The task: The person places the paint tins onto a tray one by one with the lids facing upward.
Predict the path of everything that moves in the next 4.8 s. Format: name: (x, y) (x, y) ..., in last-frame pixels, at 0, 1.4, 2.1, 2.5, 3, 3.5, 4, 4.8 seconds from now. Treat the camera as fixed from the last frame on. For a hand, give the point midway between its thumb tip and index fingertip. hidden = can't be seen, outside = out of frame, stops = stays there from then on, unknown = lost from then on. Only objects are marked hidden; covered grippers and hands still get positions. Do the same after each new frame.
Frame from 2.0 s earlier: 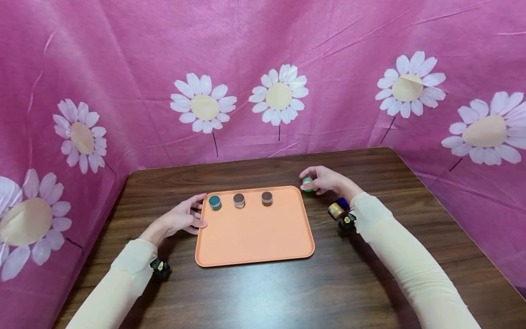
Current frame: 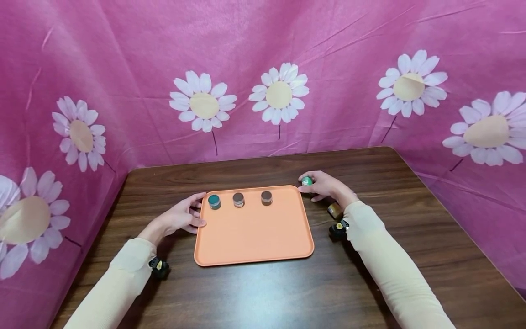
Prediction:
light green paint tin: (307, 184) (290, 188) (288, 191) stops
right hand: (304, 186) (289, 191) (287, 194) stops

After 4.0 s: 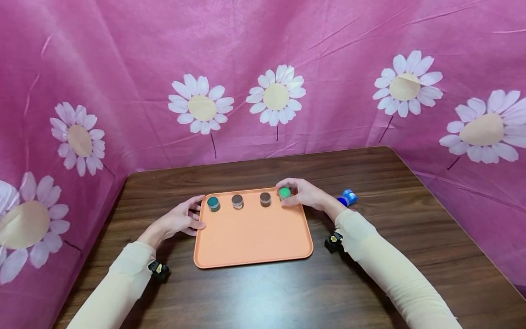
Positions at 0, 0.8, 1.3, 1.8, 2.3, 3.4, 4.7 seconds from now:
right hand: (284, 198) (284, 198) (284, 198) (284, 197) (283, 196) (354, 193) (353, 198)

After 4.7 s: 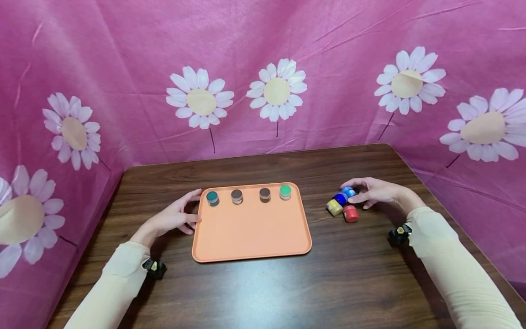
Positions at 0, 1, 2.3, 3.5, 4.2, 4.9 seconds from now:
light blue paint tin: (348, 193) (349, 192) (300, 185) (221, 226) (215, 232) (215, 232)
right hand: (353, 196) (354, 193) (302, 186) (222, 234) (217, 240) (217, 240)

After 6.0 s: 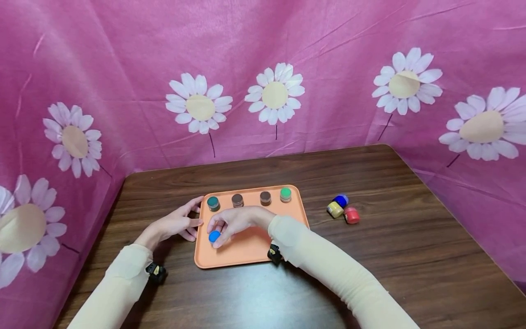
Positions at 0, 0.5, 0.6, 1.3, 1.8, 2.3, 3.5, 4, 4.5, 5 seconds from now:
right hand: (215, 243) (223, 239) (229, 233) (334, 196) (356, 213) (354, 217) (354, 218) (354, 219) (356, 218) (352, 211)

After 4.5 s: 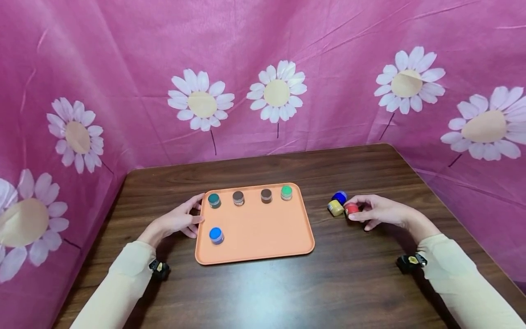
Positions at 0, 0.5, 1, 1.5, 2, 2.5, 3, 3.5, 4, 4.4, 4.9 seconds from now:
red paint tin: (352, 210) (350, 204) (334, 204) (326, 204) (299, 208) (276, 213) (262, 212) (255, 217) (247, 220) (245, 221) (245, 225)
right hand: (357, 216) (352, 209) (338, 208) (329, 208) (303, 214) (281, 219) (263, 220) (255, 225) (247, 228) (246, 229) (246, 233)

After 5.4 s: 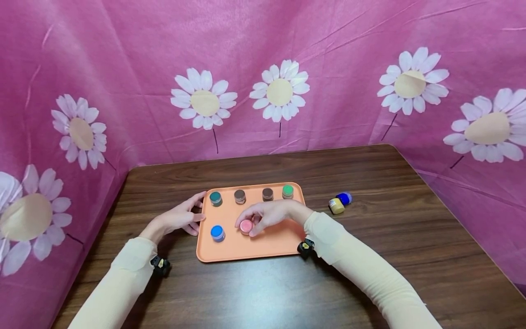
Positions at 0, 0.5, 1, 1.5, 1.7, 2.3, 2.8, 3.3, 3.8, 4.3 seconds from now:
right hand: (247, 234) (247, 235) (246, 234) (246, 232) (246, 231) (246, 230) (246, 229) (252, 219) (286, 206) (334, 194)

